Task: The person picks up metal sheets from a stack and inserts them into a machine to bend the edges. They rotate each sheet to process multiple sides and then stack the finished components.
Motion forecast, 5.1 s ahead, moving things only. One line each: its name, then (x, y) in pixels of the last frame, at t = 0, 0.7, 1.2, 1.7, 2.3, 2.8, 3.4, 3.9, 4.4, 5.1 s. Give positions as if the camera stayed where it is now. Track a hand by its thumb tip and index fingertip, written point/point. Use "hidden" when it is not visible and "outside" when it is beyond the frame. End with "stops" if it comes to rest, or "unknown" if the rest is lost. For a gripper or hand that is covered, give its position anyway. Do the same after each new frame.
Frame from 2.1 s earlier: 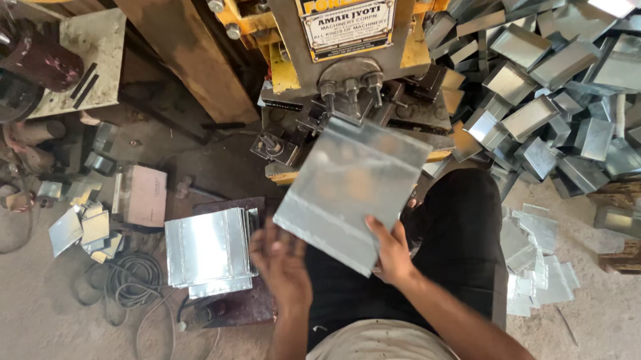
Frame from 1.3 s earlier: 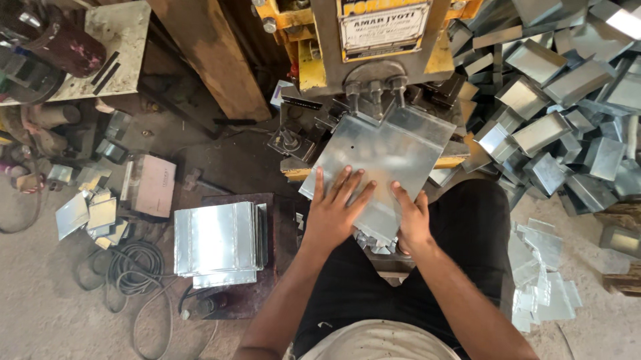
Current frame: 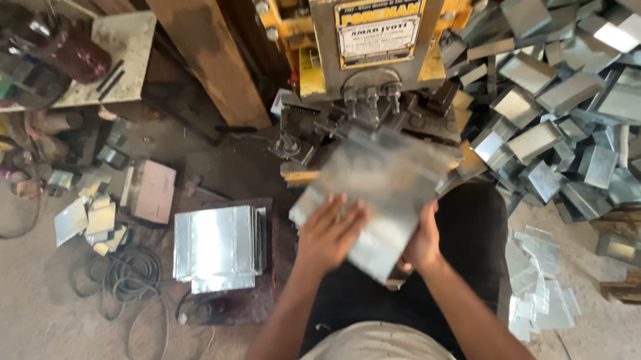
square metal sheet: (376, 200) (362, 188) (371, 167) (369, 228) (376, 179) (386, 166) (386, 163) (385, 162) (392, 201) (375, 168)
left hand: (360, 221)/(365, 211) (345, 215)/(333, 198) (350, 187)/(336, 175) (323, 254)/(345, 222) (388, 253)/(380, 206) (391, 259)/(380, 200) (358, 196)/(379, 180) (362, 194)/(379, 178) (355, 235)/(357, 217) (345, 188)/(347, 184)
right hand: (434, 207)/(401, 192) (398, 200)/(396, 191) (433, 177)/(437, 163) (398, 240)/(418, 219) (405, 190)/(404, 180) (408, 179)/(412, 168) (412, 172)/(418, 158) (413, 170)/(420, 157) (422, 193)/(403, 186) (406, 173)/(408, 161)

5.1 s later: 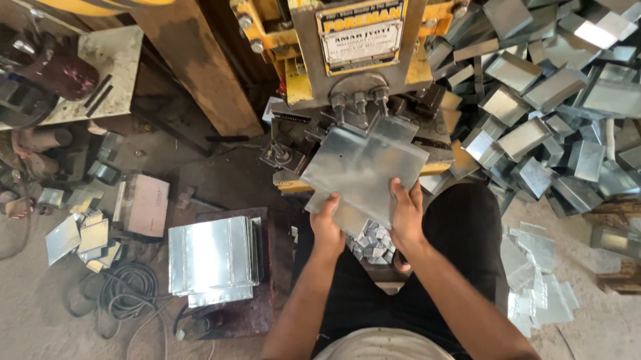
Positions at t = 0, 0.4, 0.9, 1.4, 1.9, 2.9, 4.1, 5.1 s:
square metal sheet: (366, 175) (374, 176) (458, 178) outside (568, 281) stops
square metal sheet: (208, 256) (208, 256) (208, 256) (229, 229) (233, 236) (389, 177) (365, 204) (395, 245)
left hand: (336, 196)/(339, 191) (341, 192)/(341, 186) (258, 214)/(227, 202) (248, 219)/(238, 216) (144, 277)/(160, 263) (369, 258)/(370, 220) (346, 230)/(333, 212) (313, 282)/(356, 243)
right hand: (397, 180)/(400, 167) (404, 181)/(409, 168) (518, 201)/(519, 190) outside (603, 254)/(626, 252) (402, 190)/(408, 172) (399, 213)/(400, 199) (414, 242)/(431, 217)

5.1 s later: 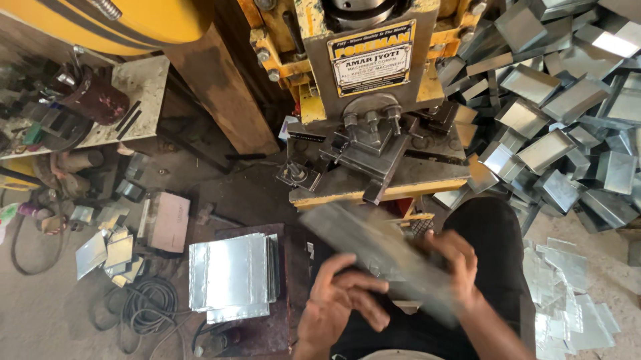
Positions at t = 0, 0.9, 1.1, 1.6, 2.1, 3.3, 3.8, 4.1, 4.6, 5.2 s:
square metal sheet: (381, 260) (383, 190) (381, 187) (381, 222) (379, 189) outside (588, 252) (564, 301) stops
square metal sheet: (228, 272) (228, 272) (228, 272) (228, 272) (228, 272) (228, 272) (229, 262) (230, 269) (383, 231) (372, 195)
left hand: (311, 298)/(353, 259) (360, 219)/(374, 200) (359, 219)/(374, 202) (356, 263)/(355, 250) (356, 214)/(350, 200) (270, 247)/(258, 232) (241, 254)/(238, 240) (164, 295)/(146, 288) (308, 252)/(290, 247) (357, 256)/(363, 221)
right hand: (412, 256)/(426, 231) (400, 195)/(409, 179) (414, 191)/(408, 178) (405, 243)/(406, 230) (406, 187)/(405, 177) outside (631, 296)/outside (634, 274)/outside (396, 269)/(400, 245) (395, 209)/(395, 197)

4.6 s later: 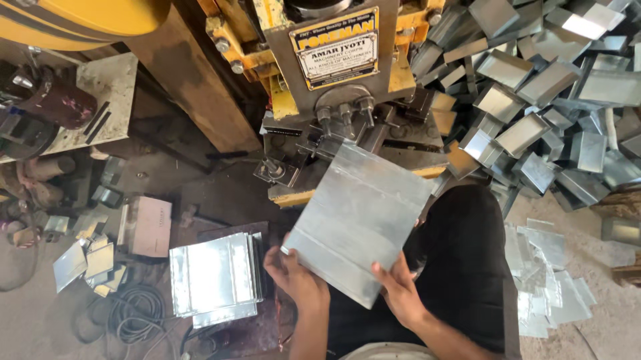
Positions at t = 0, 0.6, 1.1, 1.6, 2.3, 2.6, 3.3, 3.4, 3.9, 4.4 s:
square metal sheet: (359, 222) (345, 187) (354, 195) (344, 218) (350, 192) (347, 193) (363, 227) (373, 217) (362, 185) (357, 182)
left hand: (291, 248)/(273, 244) (338, 249)/(341, 214) (332, 213)/(348, 197) (333, 263)/(325, 246) (345, 216)/(330, 202) (343, 219)/(329, 205) (304, 313)/(334, 265) (296, 323)/(339, 270) (372, 288)/(361, 220) (347, 215)/(357, 199)
right hand: (379, 260)/(383, 235) (374, 200)/(375, 188) (379, 207)/(382, 196) (387, 237)/(389, 228) (400, 180)/(390, 174) (418, 194)/(436, 177) (390, 238)/(401, 219) (392, 242)/(401, 230) (382, 189)/(392, 170) (388, 188)/(394, 171)

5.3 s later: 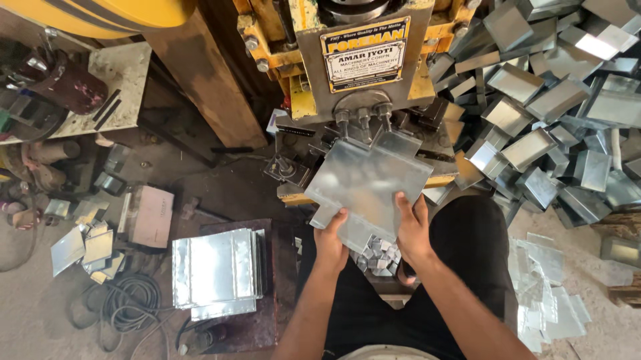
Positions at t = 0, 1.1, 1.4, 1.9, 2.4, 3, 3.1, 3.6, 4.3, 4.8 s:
square metal sheet: (369, 192) outside (616, 250) (558, 296) stops
square metal sheet: (212, 269) (212, 269) (231, 252) (312, 227) (367, 206) (380, 189) (379, 191) (356, 216) (369, 192) (359, 240)
left hand: (343, 209)/(338, 195) (256, 225)/(240, 214) (231, 227)/(228, 230) (224, 247)/(211, 241) (293, 248)/(271, 242) (357, 222)/(380, 200) (360, 218)/(380, 199) (337, 260)/(330, 243) (344, 209)/(338, 199) (320, 265)/(332, 235)
right hand: (401, 189)/(400, 177) outside (627, 286)/(640, 286) (535, 245)/(517, 237) (389, 226)/(395, 205) (396, 206)/(404, 189) (396, 205)/(402, 190) (392, 245)/(390, 230) (426, 192)/(411, 184) (412, 230)/(417, 207)

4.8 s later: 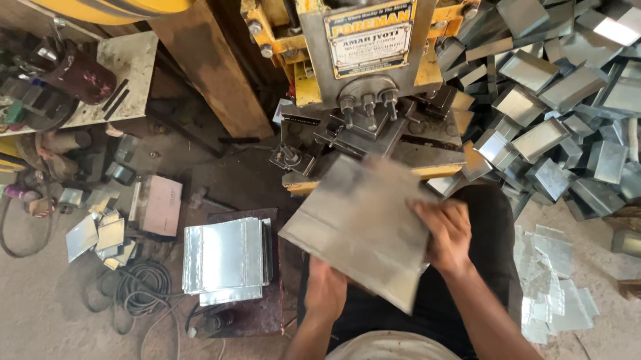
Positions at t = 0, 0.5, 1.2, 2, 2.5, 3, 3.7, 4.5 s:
square metal sheet: (361, 230) (380, 173) (385, 170) (374, 174) (382, 170) (566, 220) (569, 286) (569, 286)
square metal sheet: (222, 256) (222, 256) (222, 256) (222, 256) (222, 256) (222, 256) (232, 246) (380, 215)
left hand: (322, 254)/(334, 226) (359, 271)/(370, 223) (361, 202)/(379, 185) (342, 197)/(344, 188) (335, 192)/(343, 183) (286, 225)/(268, 210) (209, 256)/(197, 239) (308, 237)/(304, 231)
right hand: (414, 222)/(420, 199) (409, 190)/(414, 176) (423, 175)/(412, 163) (404, 179)/(404, 168) (409, 179)/(414, 165) (608, 255)/(607, 247) (615, 299)/outside (395, 248)/(398, 230)

